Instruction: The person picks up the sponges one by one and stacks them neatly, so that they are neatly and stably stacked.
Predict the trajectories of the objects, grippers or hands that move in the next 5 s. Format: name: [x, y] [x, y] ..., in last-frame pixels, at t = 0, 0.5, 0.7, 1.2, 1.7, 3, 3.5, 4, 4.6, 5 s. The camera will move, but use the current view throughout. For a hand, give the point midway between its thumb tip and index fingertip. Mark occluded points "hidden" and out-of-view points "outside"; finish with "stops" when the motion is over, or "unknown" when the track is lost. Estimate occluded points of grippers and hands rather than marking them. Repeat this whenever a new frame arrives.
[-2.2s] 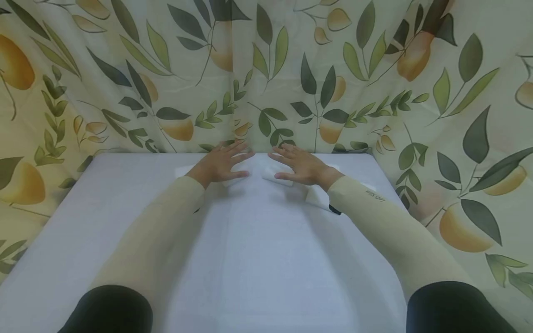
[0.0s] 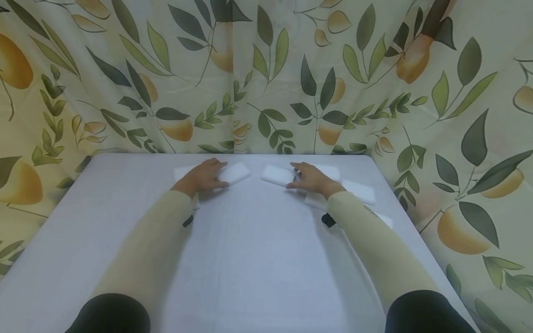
white rectangular sponge: [234, 174] [234, 174] [235, 174] [235, 174] [234, 173] [238, 178] [244, 184] [250, 191] [256, 195] [257, 196]
left hand: [238, 174] [239, 175] [238, 175] [238, 176] [239, 176] [241, 179] [248, 185] [254, 191] [259, 194] [261, 194]

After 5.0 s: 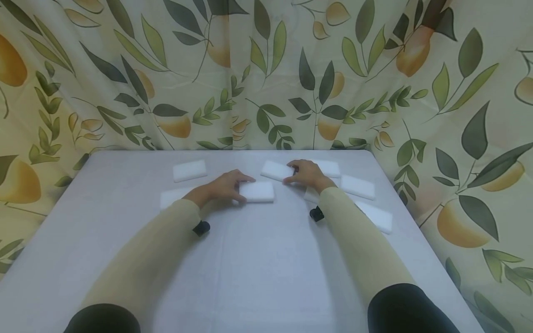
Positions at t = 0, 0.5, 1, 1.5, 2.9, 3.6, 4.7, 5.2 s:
white rectangular sponge: [277, 171] [278, 171] [277, 171] [278, 171] [276, 173] [276, 173] [267, 176] [262, 179]
right hand: [295, 173] [295, 173] [295, 173] [295, 173] [294, 174] [294, 173] [286, 176] [281, 179]

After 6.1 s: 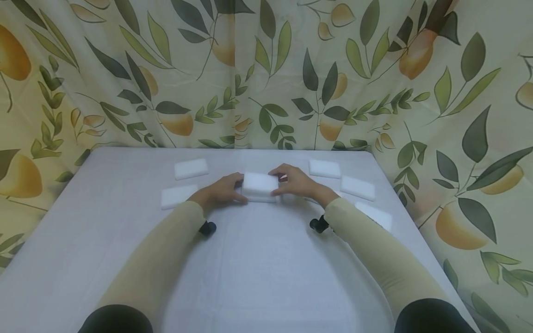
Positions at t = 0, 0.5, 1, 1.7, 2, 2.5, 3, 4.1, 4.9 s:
right hand: [279, 184] [278, 187] [278, 188] [277, 189] [277, 189] [277, 189] [277, 189] [278, 188] [303, 183]

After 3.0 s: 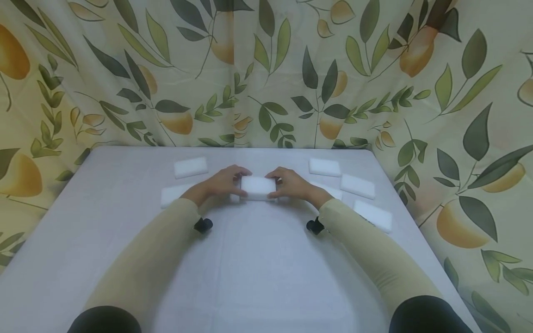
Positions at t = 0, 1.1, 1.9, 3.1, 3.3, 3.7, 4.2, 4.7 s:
right hand: [276, 188] [278, 187] [303, 181] [377, 198] [384, 204] [389, 215] stops

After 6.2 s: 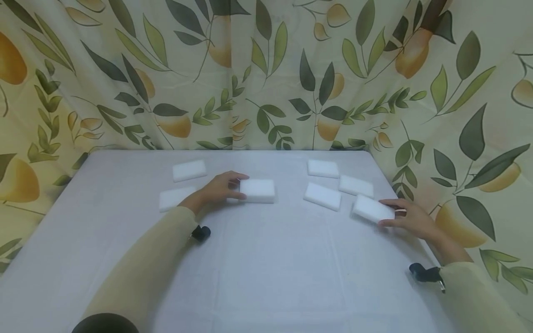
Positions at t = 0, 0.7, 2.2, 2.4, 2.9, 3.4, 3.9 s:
white rectangular sponge: [373, 210] [370, 202] [340, 186] [335, 183] [324, 179] [310, 175] [300, 171]
right hand: [388, 213] [385, 203] [354, 187] [349, 185] [338, 181] [323, 177] [314, 173]

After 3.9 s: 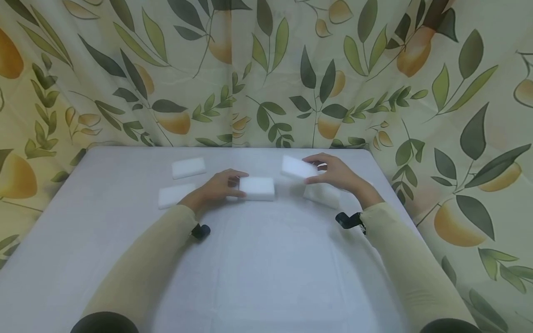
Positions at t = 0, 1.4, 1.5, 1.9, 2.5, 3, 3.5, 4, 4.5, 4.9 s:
white rectangular sponge: [300, 169] [280, 172] [278, 172] [273, 173] [266, 175] [261, 177] [258, 179] stops
right hand: [314, 171] [293, 174] [292, 174] [287, 174] [280, 176] [275, 177] [273, 180] stops

